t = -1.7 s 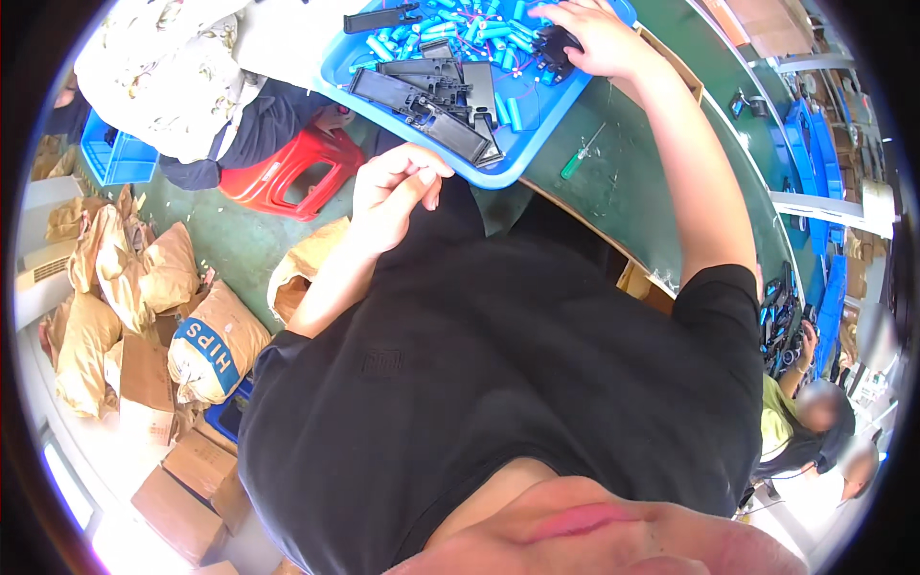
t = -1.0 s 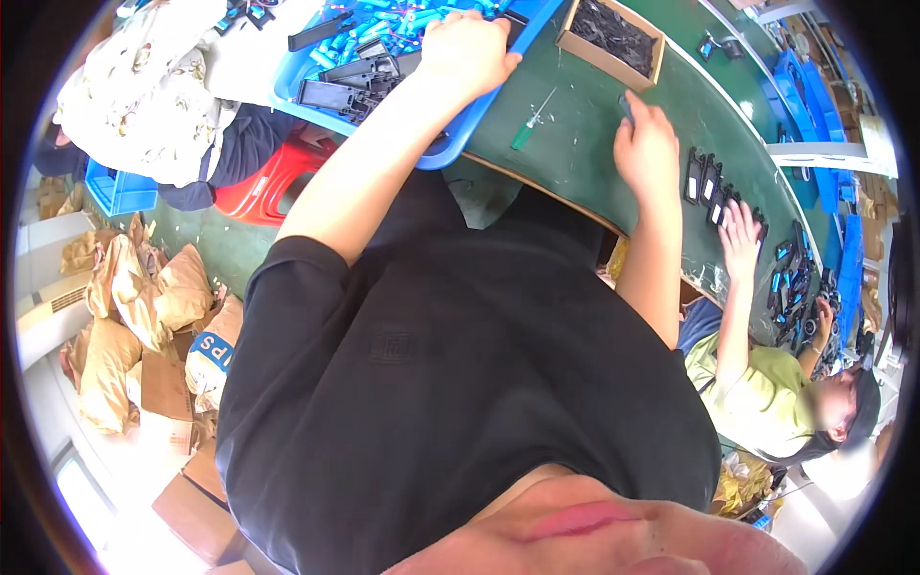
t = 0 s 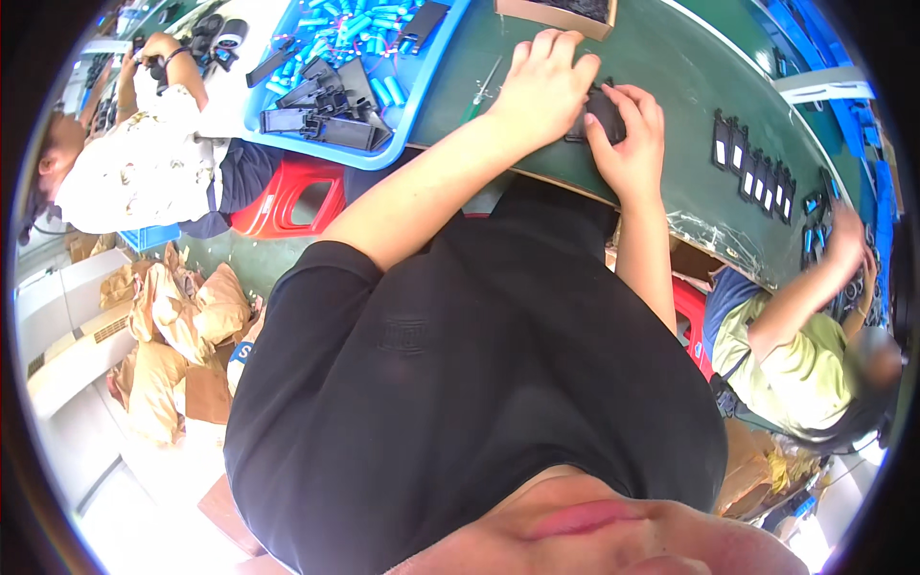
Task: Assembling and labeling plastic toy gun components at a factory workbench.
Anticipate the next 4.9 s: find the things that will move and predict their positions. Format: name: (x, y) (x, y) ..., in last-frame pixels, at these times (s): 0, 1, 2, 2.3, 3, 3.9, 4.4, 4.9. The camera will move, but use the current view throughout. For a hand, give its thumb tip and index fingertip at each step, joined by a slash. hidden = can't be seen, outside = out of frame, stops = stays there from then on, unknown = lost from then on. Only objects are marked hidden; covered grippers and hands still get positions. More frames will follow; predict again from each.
black plastic panel: (608, 115) (607, 105) (618, 118) (619, 120) (618, 120) (614, 128) (654, 142) (658, 134)
black plastic panel: (578, 124) (599, 123) stops
black plastic panel: hidden (549, 110) (582, 114) stops
black plastic panel: hidden hidden hidden outside (535, 77) (549, 84) (527, 96) (527, 96)
black plastic panel: hidden hidden hidden hidden hidden (522, 63) (499, 86) (499, 86)
left hand: (582, 87)/(591, 64) (523, 109)/(543, 96) outside outside (521, 97)/(523, 87) (548, 117)/(553, 80) (512, 112)/(533, 95) (367, 95)/(347, 45)
right hand: (592, 120)/(605, 90) (590, 119)/(591, 101) (602, 117)/(608, 104) (598, 120)/(609, 103) (596, 116)/(610, 96) (594, 129)/(598, 104) (643, 135)/(650, 104) (651, 128)/(663, 104)

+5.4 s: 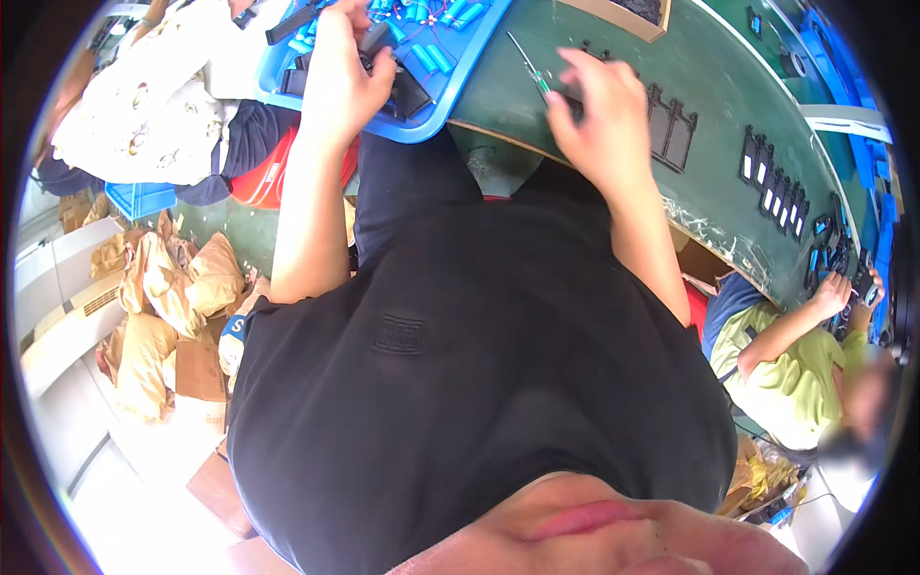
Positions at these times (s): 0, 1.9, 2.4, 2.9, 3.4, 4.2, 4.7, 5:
black plastic panel: (374, 43) (529, 25) (550, 59) (563, 76) stops
black plastic panel: hidden hidden hidden (405, 95) (407, 84) (507, 54) (535, 57) (541, 64)
green-handled screwdriver: (539, 82) (729, 153) (722, 148) (729, 142) (733, 147) (733, 170) (737, 168) (729, 163)
left hand: (391, 51)/(354, 8) (508, 51)/(501, 38) (537, 59)/(537, 53) (378, 89)/(397, 76) (389, 73)/(404, 61) (507, 76)/(505, 66) (535, 99)/(550, 74) (549, 111)/(562, 82)
right hand: (561, 96)/(567, 58) (727, 156)/(738, 141) (723, 151)/(733, 138) (726, 143)/(738, 137) (729, 145)/(742, 142) (721, 141)/(730, 151) (721, 139)/(726, 149) (711, 142)/(722, 142)

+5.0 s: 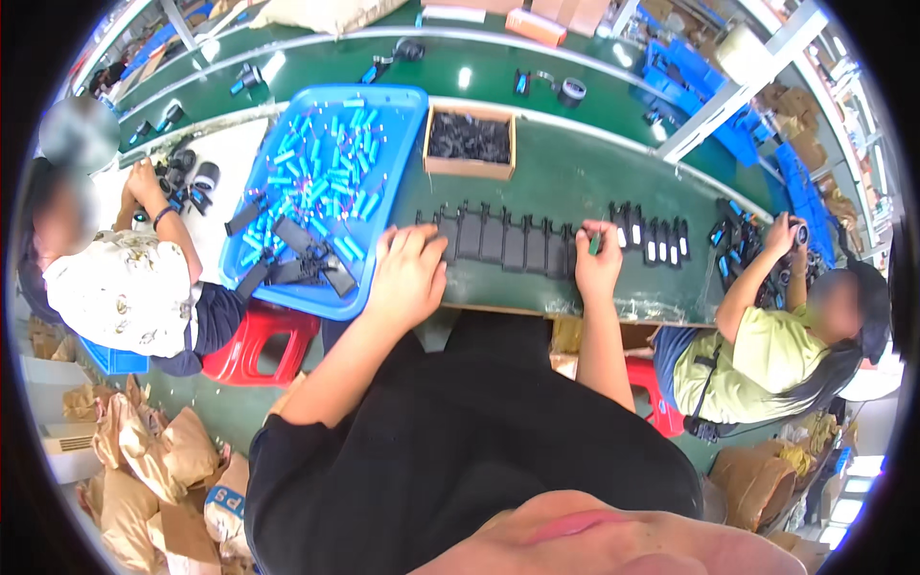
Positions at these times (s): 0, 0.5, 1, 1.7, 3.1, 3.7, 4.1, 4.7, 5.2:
green-handled screwdriver: (595, 241) (558, 168) (516, 179) stops
left hand: (440, 268)/(443, 242) (365, 282)/(368, 266) (366, 281)/(367, 275) (415, 327)/(400, 337) (412, 322)/(407, 315) (416, 348)/(410, 340) (418, 324)/(413, 314) (421, 316)/(415, 307) (421, 316)/(415, 305)
right hand: (582, 232)/(590, 226) (562, 177)/(560, 153) (538, 171)/(538, 147) (663, 55)/(662, 35) outside outside unknown

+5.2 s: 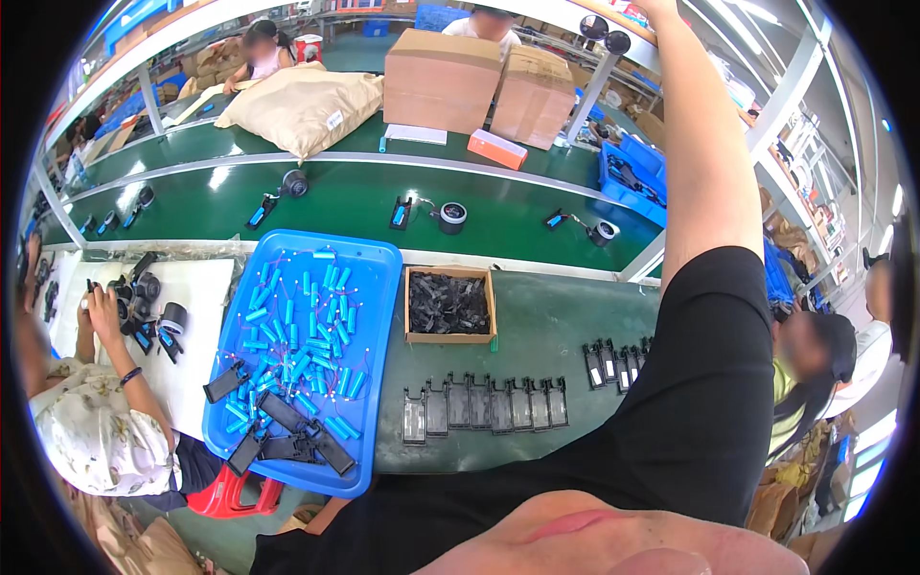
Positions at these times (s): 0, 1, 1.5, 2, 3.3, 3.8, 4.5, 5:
long yellow label sheet: hidden outside outside outside outside (658, 79) (458, 442) (470, 454)
small white packet: hidden hidden hidden outside hidden (567, 369) stops
left hand: (404, 462)/(396, 451) (398, 450)/(389, 436) (389, 448)/(380, 433) (392, 441)/(382, 425) (387, 428)/(382, 419) (388, 459)/(378, 462) (440, 532)/(482, 456) (481, 472)/(478, 437)

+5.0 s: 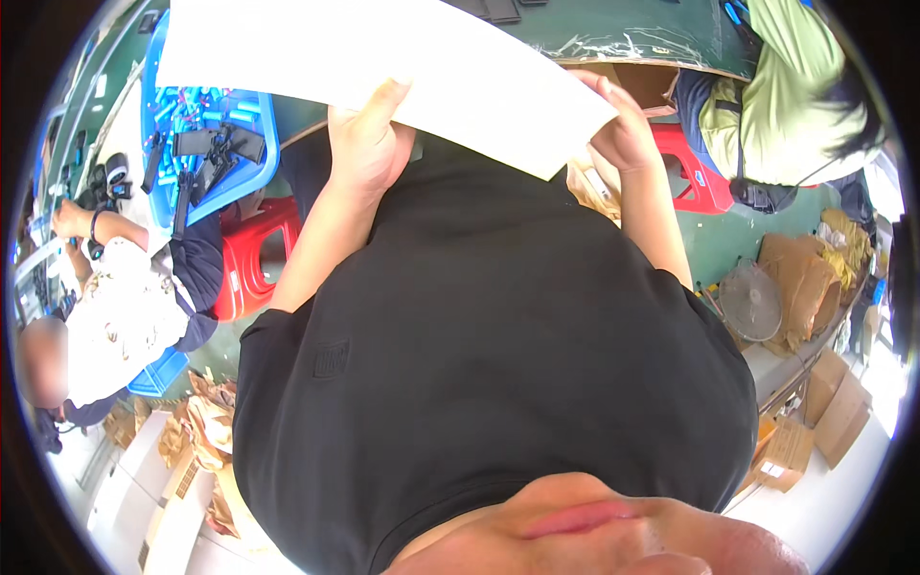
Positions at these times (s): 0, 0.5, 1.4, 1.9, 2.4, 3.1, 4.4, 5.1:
long yellow label sheet: (388, 65) (378, 132) (250, 192) (201, 224) (289, 151) (361, 75) (343, 38) (138, 173)
thin white paper strip: hidden (490, 162) (441, 194) (536, 169) hidden hidden hidden hidden
left hand: (398, 77)/(383, 33) (309, 93)/(336, 57) (206, 108)/(214, 96) (158, 154)/(172, 124) (247, 65)/(326, 12) (435, 85)/(486, 101) (357, 19)/(418, 1) (185, 158)/(206, 149)
right hand: (602, 80)/(556, 76) (499, 171)/(499, 162) (462, 197)/(480, 190) (558, 149)/(571, 144) (560, 109)/(567, 113) (393, 102)/(398, 87) (617, 37)/(625, 19) unknown

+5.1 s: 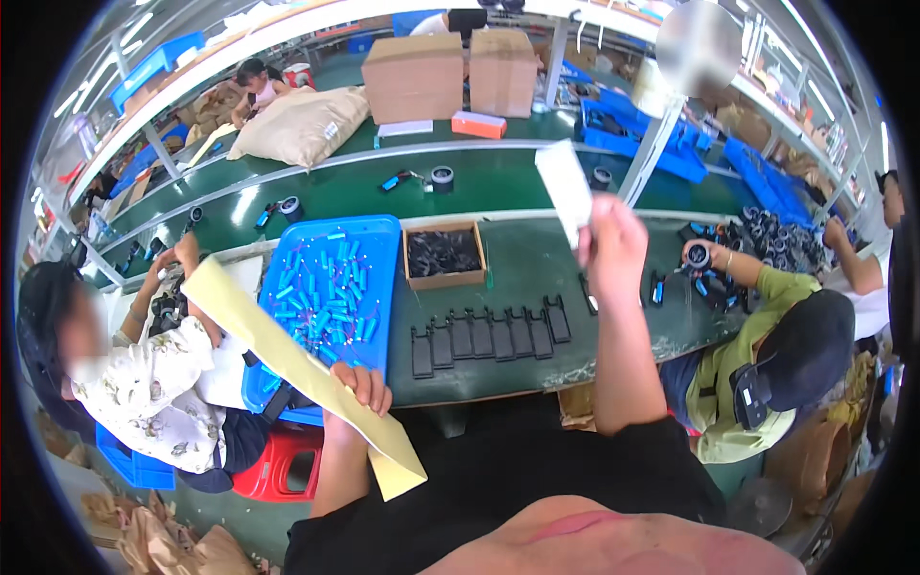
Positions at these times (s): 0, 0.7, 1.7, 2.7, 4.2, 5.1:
long yellow label sheet: (302, 367) (338, 316) (407, 349) hidden hidden hidden
tan woven sack: hidden hidden (590, 470) (587, 479) (568, 480) (572, 474)
bunch of black plastic parts: hidden hidden hidden (579, 477) (553, 487) (563, 478)
left hand: (336, 381)/(351, 385) (320, 336)/(311, 313) (580, 456)/(571, 452) (561, 473)/(559, 472) (576, 451)/(565, 462) (577, 457)/(577, 469)
right hand: (603, 200)/(586, 209) (557, 40)/(546, 29) (591, 459)/(593, 459) (590, 465)/(588, 467) (566, 489)/(567, 495) (583, 454)/(568, 461)

